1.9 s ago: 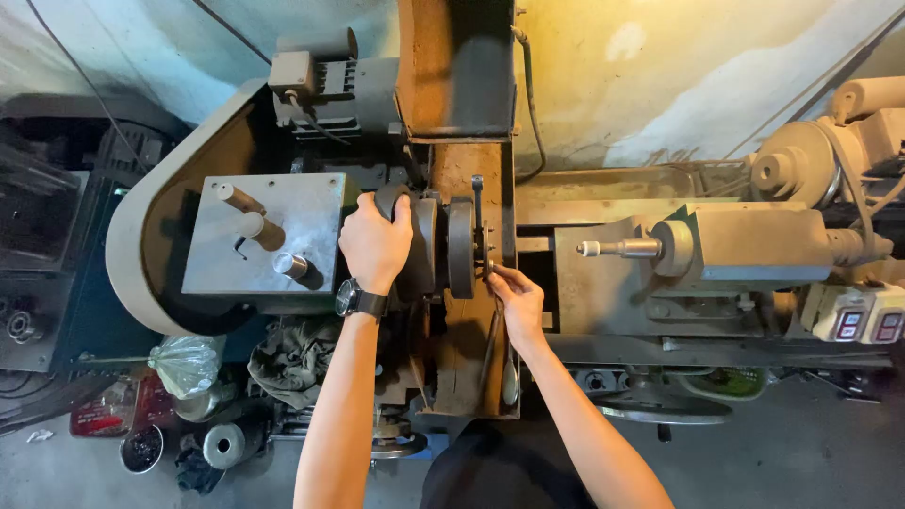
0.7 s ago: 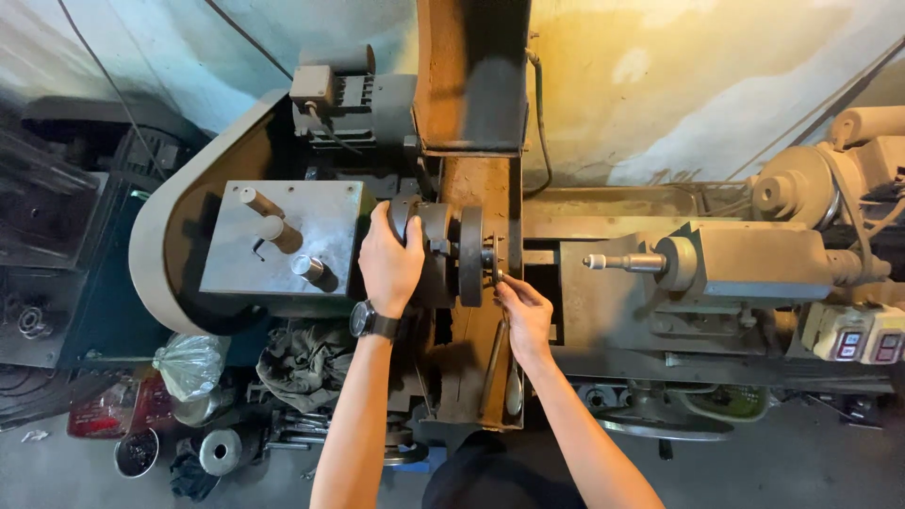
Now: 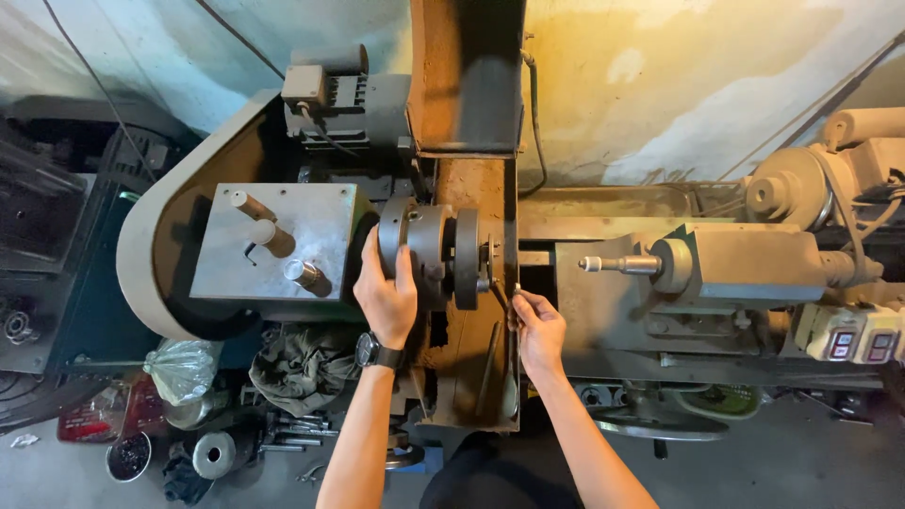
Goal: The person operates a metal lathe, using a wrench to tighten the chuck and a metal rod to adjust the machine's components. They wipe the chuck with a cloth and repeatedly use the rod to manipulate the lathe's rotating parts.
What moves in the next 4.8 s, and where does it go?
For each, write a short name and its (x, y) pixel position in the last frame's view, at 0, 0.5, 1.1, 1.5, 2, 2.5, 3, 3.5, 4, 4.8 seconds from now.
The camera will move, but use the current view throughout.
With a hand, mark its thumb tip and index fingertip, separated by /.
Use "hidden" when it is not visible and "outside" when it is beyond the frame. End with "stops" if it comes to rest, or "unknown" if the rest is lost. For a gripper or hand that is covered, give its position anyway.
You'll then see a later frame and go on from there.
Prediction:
round metal lathe chuck: (431, 254) (436, 255) (433, 254) (434, 252) (406, 277) stops
small steel wrench: (516, 294) (502, 276) (497, 280) (508, 352) (472, 401) stops
dirty olive cloth: (300, 368) (300, 368) (300, 368) (300, 368) (300, 368) (298, 461) outside (364, 459) outside outside
left hand: (404, 247)/(380, 227) (409, 223)/(377, 200) (406, 242)/(378, 219) (408, 239)/(377, 217) (328, 370)/(287, 360) (175, 484)/(169, 477) outside (396, 458)/(356, 424) (323, 490)/(278, 473) unknown
right hand: (520, 299)/(517, 292) (506, 286)/(505, 277) (498, 290)/(498, 279) (516, 326)/(516, 318) (535, 380)/(531, 364) (397, 445)/(394, 435) (382, 405)/(376, 414) (397, 456)/(389, 397) (343, 457)/(330, 452) outside/(284, 462)

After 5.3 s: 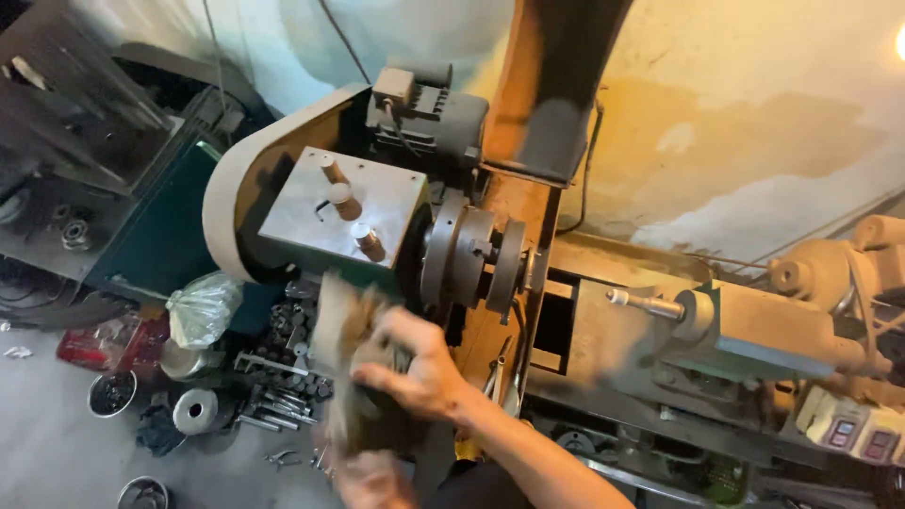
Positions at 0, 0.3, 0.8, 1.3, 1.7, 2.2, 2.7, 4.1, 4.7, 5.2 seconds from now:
dirty olive cloth: (361, 375) (304, 426) (374, 416) (348, 394) (353, 327) (345, 306) stops
large steel handwheel: (643, 491) (643, 491) (643, 491) (643, 491) (643, 491) (643, 491) (514, 430) (633, 468) (617, 480) (608, 456)
spindle carriage with motor: (774, 332) (774, 332) (774, 332) (774, 332) (774, 332) (774, 332) (774, 332) (646, 316) (603, 312) (643, 300)
right hand: (359, 366)/(373, 349) (342, 498)/(340, 413) (399, 450)/(379, 416) (322, 385)/(327, 361) (354, 352)/(345, 334) (560, 457)/(549, 454) (550, 431)/(544, 437) unknown

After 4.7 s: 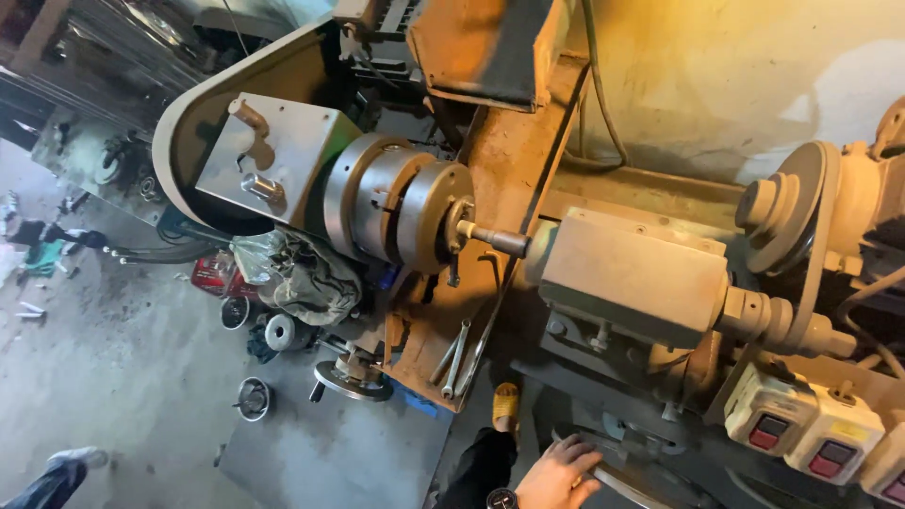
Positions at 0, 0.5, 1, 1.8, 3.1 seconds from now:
large steel handwheel: (643, 484) (614, 458) stops
small steel handwheel: (352, 379) (352, 379) (378, 375) (377, 383) (357, 381)
spindle carriage with motor: (632, 274) (658, 264) stops
left hand: (597, 487)/(599, 456) (354, 375)/(350, 366) (406, 409)/(409, 416) (364, 412)/(370, 405) (350, 382)/(333, 387)

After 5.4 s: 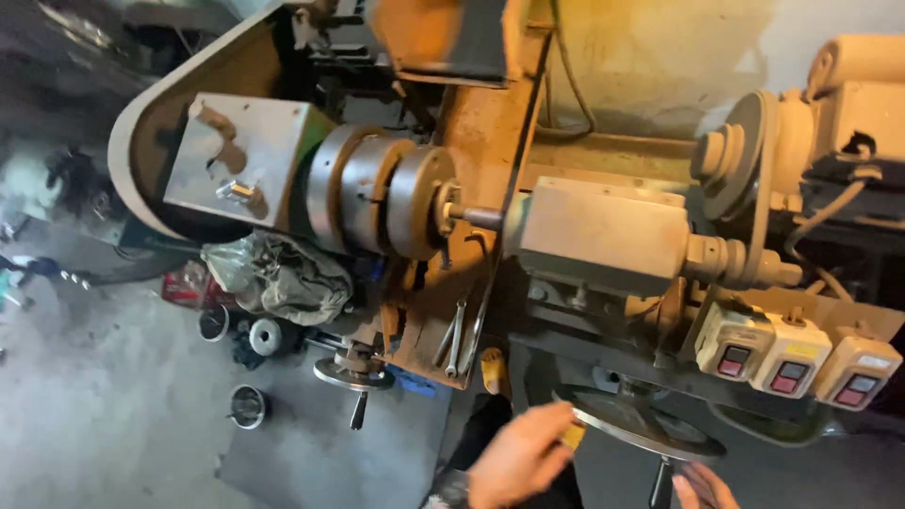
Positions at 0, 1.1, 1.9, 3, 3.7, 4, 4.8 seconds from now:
round metal lathe chuck: (382, 195) (423, 227) (415, 231) (399, 234) (389, 236) (388, 235) (409, 236)
metal rod: hidden hidden (445, 392) (475, 373) (466, 371) (491, 335) (455, 136)
large steel handwheel: (639, 423) (562, 446) stops
small steel handwheel: (353, 373) (353, 373) (400, 409) hidden (366, 421) stops
spindle carriage with motor: (604, 236) (573, 251) stops
left hand: (558, 449)/(563, 409) (392, 164)/(377, 172) (371, 394)/(368, 397) (361, 190)/(347, 190) (339, 365)/(315, 354) (352, 198)/(326, 176) (386, 173)/(371, 168)

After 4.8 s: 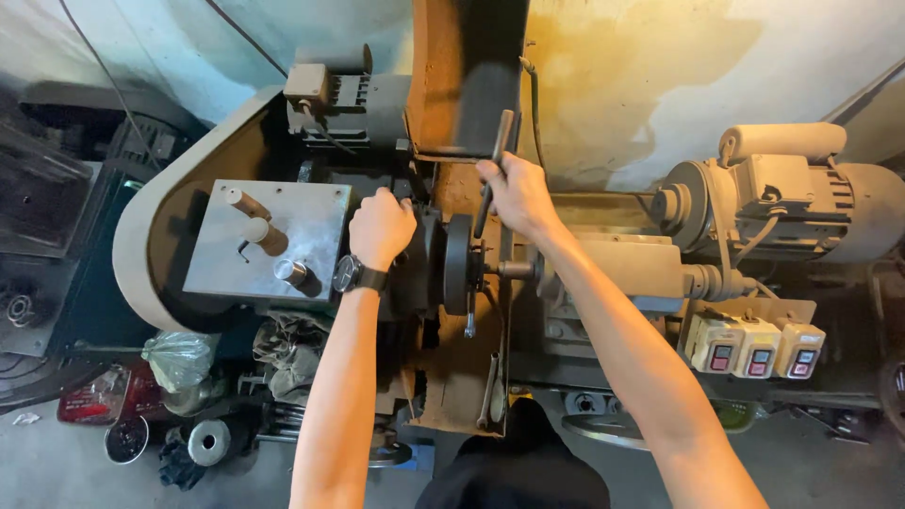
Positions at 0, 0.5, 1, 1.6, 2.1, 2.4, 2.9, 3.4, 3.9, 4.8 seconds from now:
metal rod: (492, 173) (485, 179) (568, 182) (568, 187) (576, 192) (579, 191) (543, 351) (481, 389) (590, 215) (579, 217)
small steel handwheel: (385, 454) (385, 454) (385, 454) (385, 454) (385, 454) (385, 454) (362, 439) (373, 438) (394, 460) (394, 460)
left hand: (408, 200)/(388, 195) (412, 198)/(386, 210) (397, 254)/(373, 237) (407, 213)/(379, 204) (417, 227)/(387, 198) (405, 253)/(379, 233) (347, 435)/(328, 430) (360, 432)/(340, 439) (412, 237)/(396, 224) (410, 217)/(388, 193)
right hand: (485, 160)/(490, 176) (475, 176)/(485, 192) (562, 172)/(561, 173) (561, 179)/(559, 188) (568, 180)/(566, 192) (572, 178)/(571, 192) (540, 341)/(527, 345) (472, 389)/(462, 395) (594, 198)/(582, 210) (579, 203)/(571, 215)

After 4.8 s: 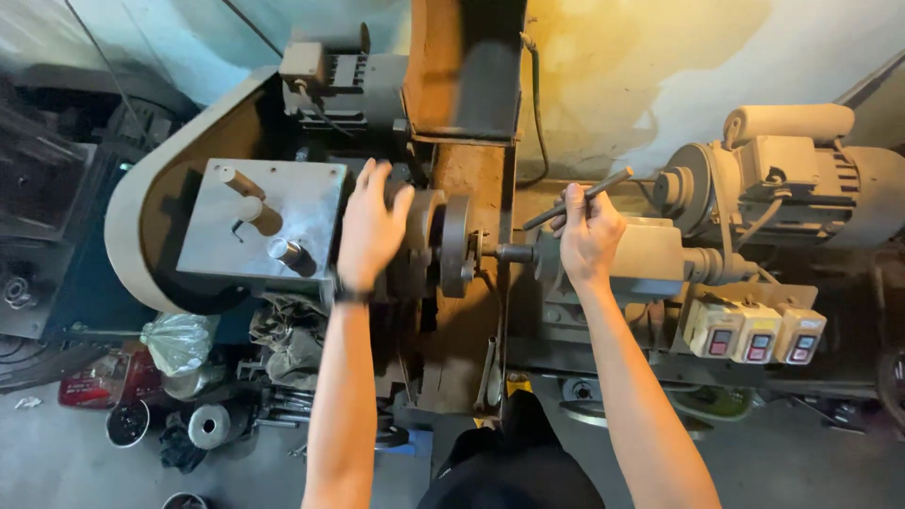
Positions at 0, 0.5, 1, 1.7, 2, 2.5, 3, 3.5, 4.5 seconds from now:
round metal lathe chuck: (424, 243) (403, 244) (403, 244) (403, 244) (423, 235) (415, 243) (421, 231) (405, 238) (405, 238)
metal rod: (577, 199) (588, 200) (432, 399) (584, 283) (598, 189) (589, 199) (593, 196) (604, 248) (606, 234)
small steel handwheel: (389, 436) (389, 436) (356, 420) (328, 456) (328, 456) (328, 456) (328, 456) (346, 420) (360, 431)
left hand: (406, 197)/(385, 172) (394, 334)/(374, 312) (359, 412)/(329, 422) (359, 371)/(341, 367) (404, 170)/(383, 165) (396, 312)/(374, 292) (399, 197)/(372, 187) (355, 399)/(342, 391) (346, 385)/(323, 387)
right hand: (577, 185)/(568, 197) (589, 188)/(578, 200) (429, 397)/(422, 399) (589, 273)/(569, 274) (604, 175)/(588, 186) (589, 184)/(575, 194) (591, 181)/(579, 192) (602, 237)/(585, 247) (598, 230)/(574, 235)

